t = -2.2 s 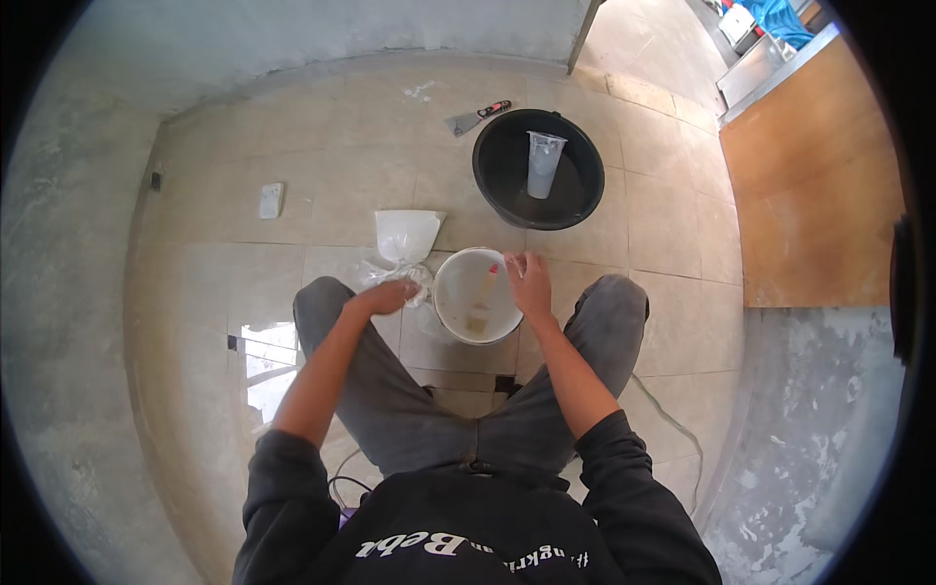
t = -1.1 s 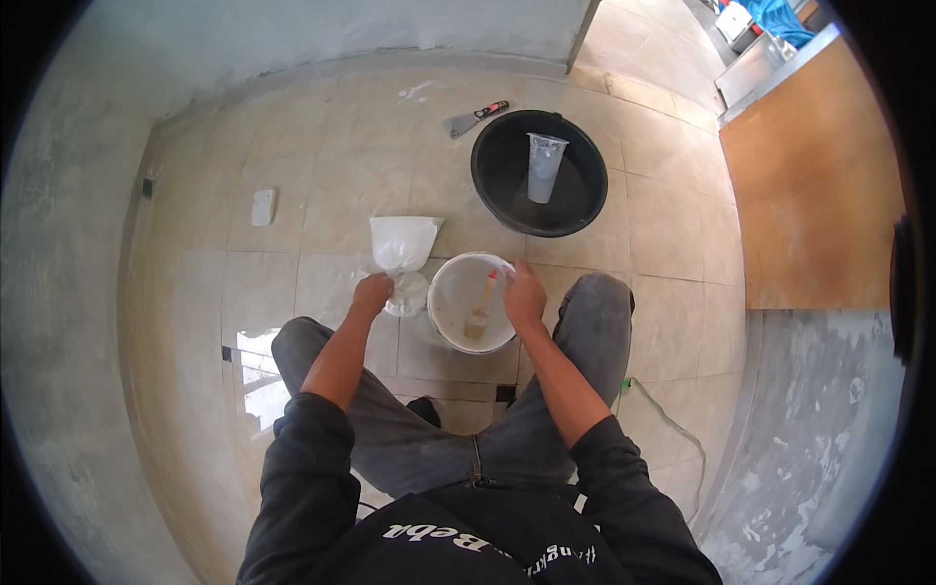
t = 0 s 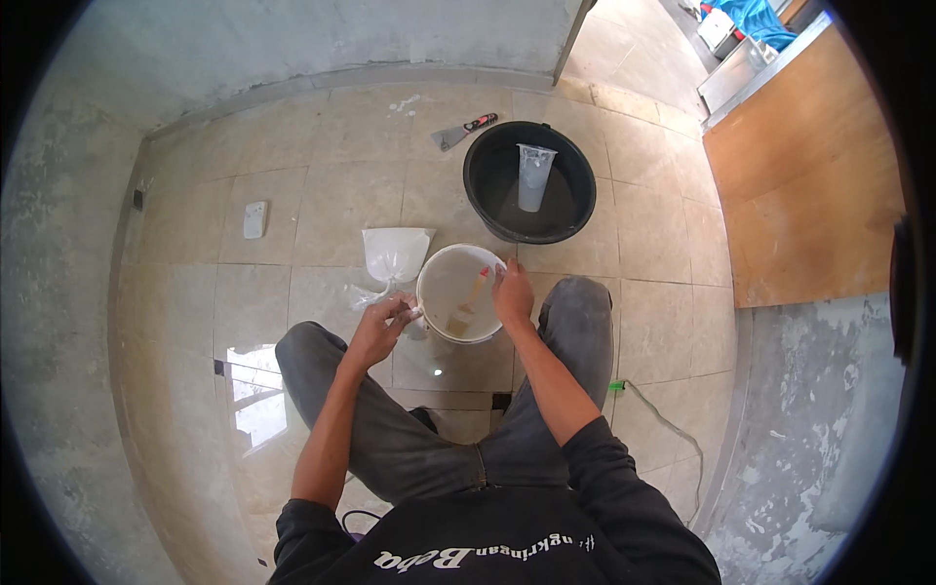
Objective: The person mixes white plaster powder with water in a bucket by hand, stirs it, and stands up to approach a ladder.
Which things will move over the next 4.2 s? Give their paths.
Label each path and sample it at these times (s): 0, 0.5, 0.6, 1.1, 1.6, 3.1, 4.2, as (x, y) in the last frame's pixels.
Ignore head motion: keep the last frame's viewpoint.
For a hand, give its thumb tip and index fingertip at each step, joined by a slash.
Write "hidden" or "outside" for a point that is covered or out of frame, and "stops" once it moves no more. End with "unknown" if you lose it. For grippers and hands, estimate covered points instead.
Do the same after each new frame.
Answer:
small twisted plastic bag with white contents: (412, 319) (416, 300) (425, 306) (421, 312) stops
left hand: (413, 312)/(414, 308) (419, 271)/(415, 267) (431, 272)/(426, 269) (427, 266)/(427, 271) (435, 306)/(418, 308) (431, 295)/(422, 309) (432, 292)/(422, 311)
right hand: (499, 269)/(508, 266) (434, 308)/(439, 282) (421, 339)/(428, 295) (394, 331)/(395, 307) (396, 314)/(387, 311) (391, 333)/(386, 325) (398, 329)/(393, 324)

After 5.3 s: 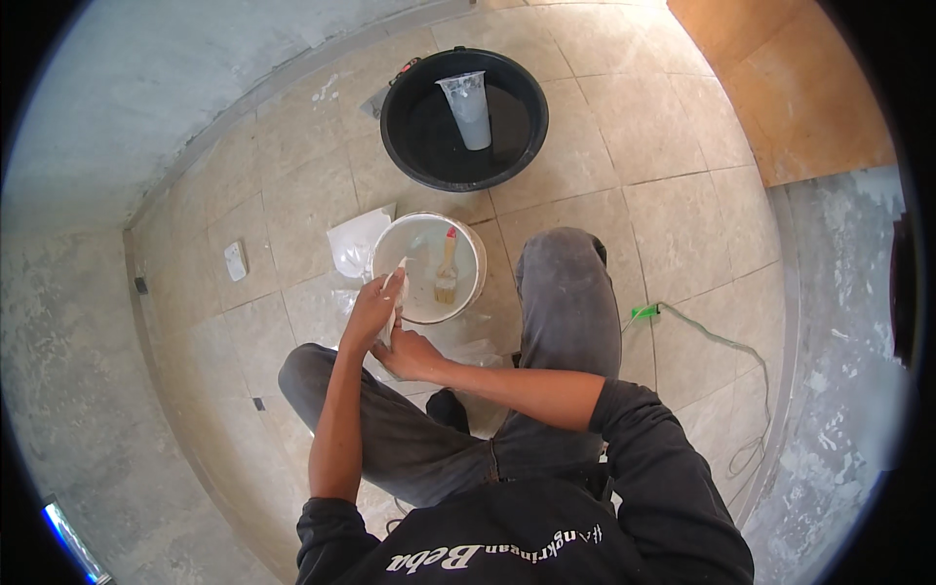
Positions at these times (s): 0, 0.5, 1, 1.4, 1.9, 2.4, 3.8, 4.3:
left hand: (401, 271)/(407, 295) (403, 275)/(404, 291) (401, 275)/(401, 287) (399, 276)/(402, 290) (398, 278)/(392, 275) (402, 285)/(403, 287) (404, 273)/(403, 279) (409, 269)/(405, 291)

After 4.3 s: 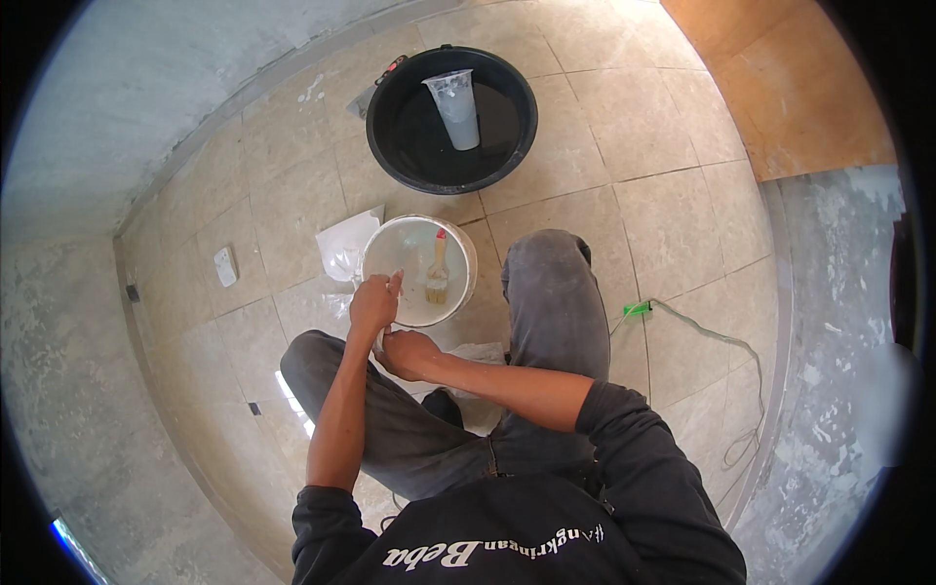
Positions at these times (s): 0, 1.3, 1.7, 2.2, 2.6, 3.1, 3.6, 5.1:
small twisted plastic bag with white contents: (383, 332) (383, 330) (395, 323) (397, 318) (385, 322) (382, 324) (383, 325) (369, 304)
left hand: (398, 272)/(395, 294) (393, 272)/(392, 288) (399, 271)/(400, 285) (405, 270)/(403, 274) (395, 278)/(396, 290) (390, 284)/(390, 299) (387, 288)/(388, 307) (350, 268)/(358, 277)
right hand: (380, 355)/(394, 343) (381, 356)/(393, 332) (411, 313)/(419, 301) (441, 230)/(448, 217) (441, 231)/(449, 220) (443, 232)/(449, 215) stops

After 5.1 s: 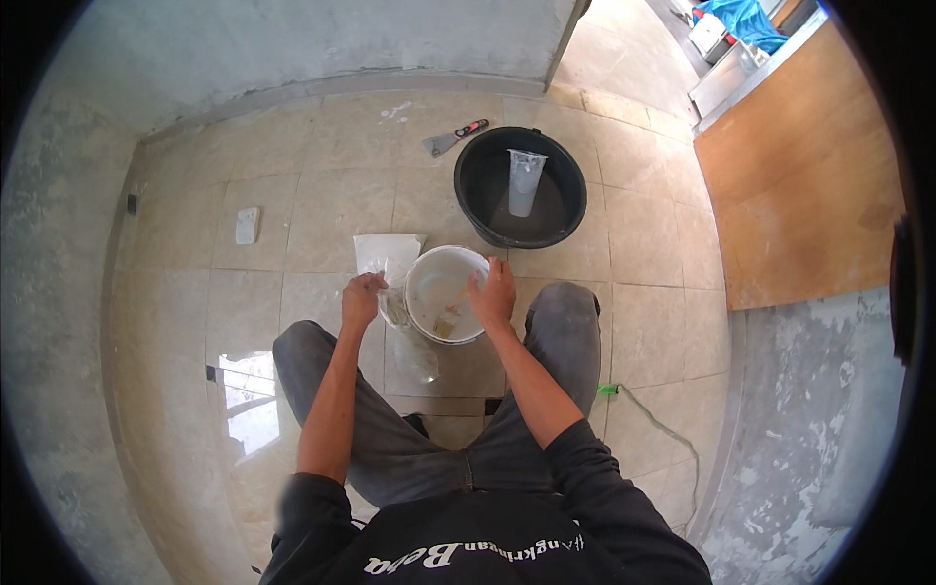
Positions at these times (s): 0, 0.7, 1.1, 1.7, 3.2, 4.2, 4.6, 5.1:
white plastic bucket: (449, 294) (448, 293) (448, 294) (466, 292) (457, 280) (484, 291) stops
clear plastic cup: (524, 181) (524, 181) (524, 181) (521, 182) (515, 222) (495, 230) (488, 231) (483, 232)
left hand: (380, 275)/(381, 287) (384, 324)/(393, 309) (398, 272)/(396, 271) (424, 281)/(416, 266) (422, 262)/(415, 260) (441, 274)/(434, 271) stops
right hand: (477, 273)/(488, 261) (478, 274)/(487, 261) (475, 274)/(486, 262) (530, 162)/(543, 155) (537, 214)/(529, 196) (514, 224)/(499, 208) (505, 231)/(489, 217) (500, 238)/(481, 221)

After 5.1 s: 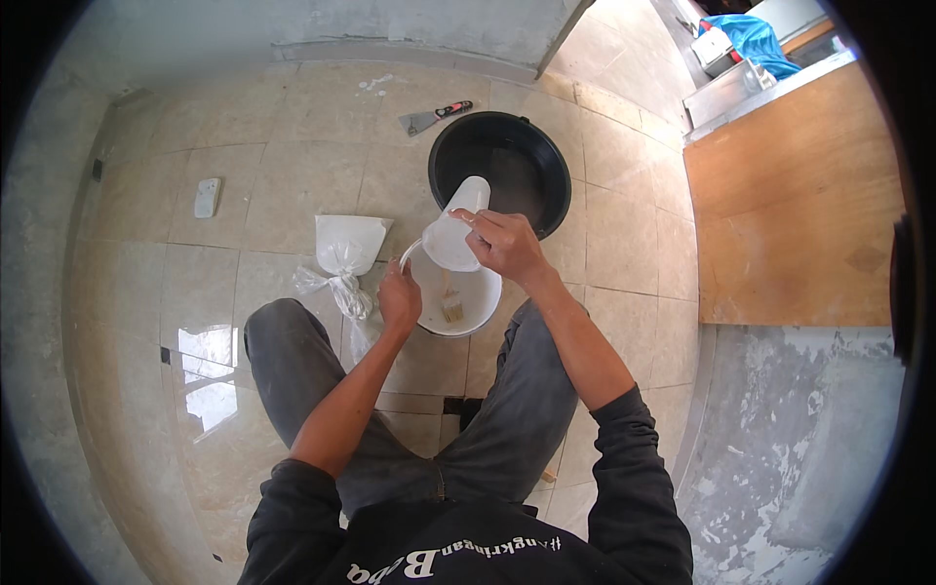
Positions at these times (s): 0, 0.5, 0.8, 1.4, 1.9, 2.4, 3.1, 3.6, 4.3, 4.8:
clear plastic cup: (458, 225) (451, 226) (449, 226) (490, 195) (502, 185) (468, 206) (482, 193) (502, 189) (482, 164) (482, 164)
wooden paintbrush with red tip: (449, 295) (449, 295) (449, 295) (449, 295) (449, 295) (449, 295) (449, 295) (449, 295) (431, 265) (431, 279)
right hand: (476, 234)/(457, 214) (469, 235)/(448, 217) (466, 240)/(448, 218) (515, 191)/(510, 172) (530, 184)/(528, 165) (492, 208)/(478, 186) (509, 192)/(504, 170) (520, 196)/(523, 188) (430, 267)/(438, 260) (437, 290)/(438, 281)

